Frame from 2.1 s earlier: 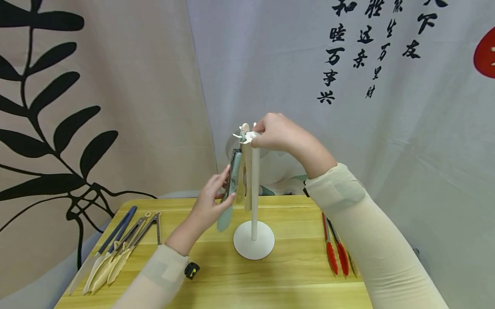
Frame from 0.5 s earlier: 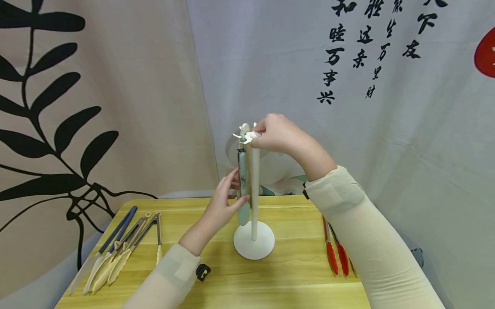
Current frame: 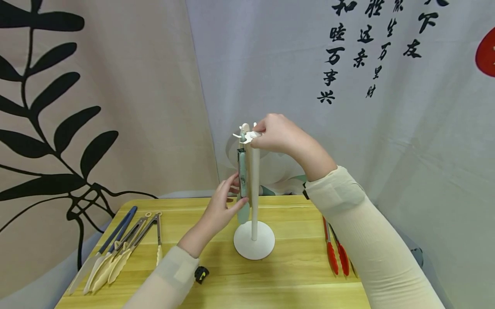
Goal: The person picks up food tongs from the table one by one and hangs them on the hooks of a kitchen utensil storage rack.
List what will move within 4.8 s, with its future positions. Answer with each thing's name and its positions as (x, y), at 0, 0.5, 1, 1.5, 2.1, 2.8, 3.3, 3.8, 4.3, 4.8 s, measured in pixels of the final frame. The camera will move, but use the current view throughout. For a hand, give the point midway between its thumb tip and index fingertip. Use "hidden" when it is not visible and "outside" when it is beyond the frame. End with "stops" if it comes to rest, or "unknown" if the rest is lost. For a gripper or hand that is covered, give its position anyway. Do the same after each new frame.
left hand: (239, 185) (233, 187) (215, 196) (194, 217) (180, 231) (166, 239) (154, 238) (151, 239) stops

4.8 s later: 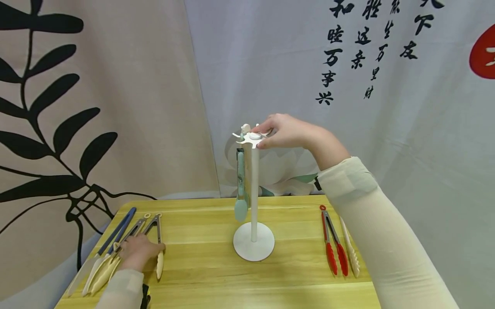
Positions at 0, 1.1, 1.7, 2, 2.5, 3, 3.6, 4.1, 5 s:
cream tongs with oval tips: (145, 244) (145, 245) (147, 244) (152, 238) (158, 229) (167, 213) (178, 201) (190, 196) (215, 184)
left hand: (151, 243) (151, 244) (155, 243) (155, 238) (159, 222) (163, 209) (175, 199) (187, 197) (212, 184)

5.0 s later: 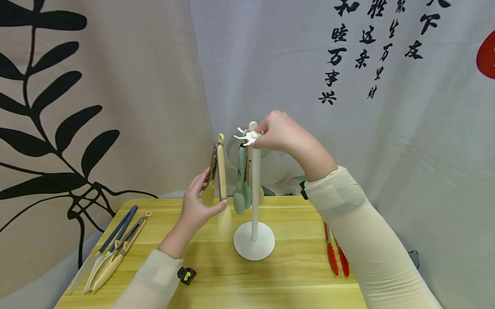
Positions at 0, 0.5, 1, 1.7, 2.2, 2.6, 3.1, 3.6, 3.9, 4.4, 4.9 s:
cream tongs with oval tips: (217, 184) (224, 182) (227, 181) (230, 183) (234, 184) (237, 184) (241, 184) stops
left hand: (214, 183) (221, 181) (224, 181) (226, 183) (229, 184) (233, 184) (236, 183) (237, 183) (236, 184) (233, 186) (220, 189)

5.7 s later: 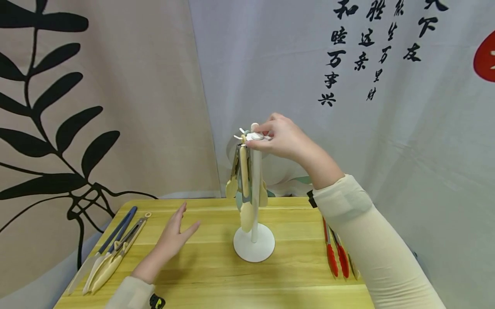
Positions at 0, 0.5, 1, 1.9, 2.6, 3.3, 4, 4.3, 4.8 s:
cream tongs with rest feet: (121, 251) (121, 251) (121, 251) (121, 251) (121, 251) (122, 250) (122, 250) (129, 245) (144, 226)
left hand: (188, 211) (168, 221) (154, 232) (140, 236) (124, 243) (119, 248) (119, 247) (127, 240) (140, 225)

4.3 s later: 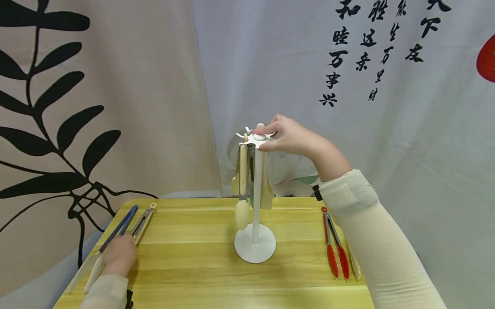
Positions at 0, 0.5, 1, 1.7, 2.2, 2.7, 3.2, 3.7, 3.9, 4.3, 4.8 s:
cream tongs with rest feet: (130, 244) (144, 225) (158, 215) (176, 202) (183, 196) (190, 191) (198, 186) (208, 181) (212, 181) (219, 184) (223, 186)
left hand: (128, 239) (141, 224) (154, 216) (173, 203) (180, 199) (186, 195) (194, 191) (204, 187) (207, 187) (214, 189) (218, 191)

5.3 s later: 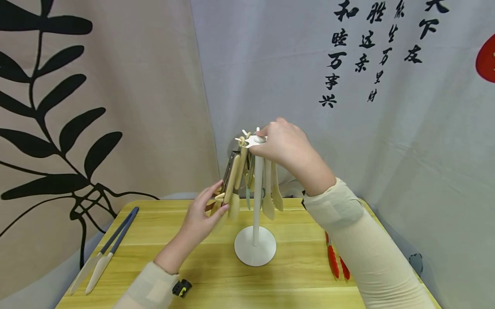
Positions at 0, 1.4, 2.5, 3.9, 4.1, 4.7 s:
cream tongs with rest feet: (227, 188) (238, 188) stops
left hand: (222, 193) (233, 195) (235, 196) (208, 197) (194, 202) (164, 213)

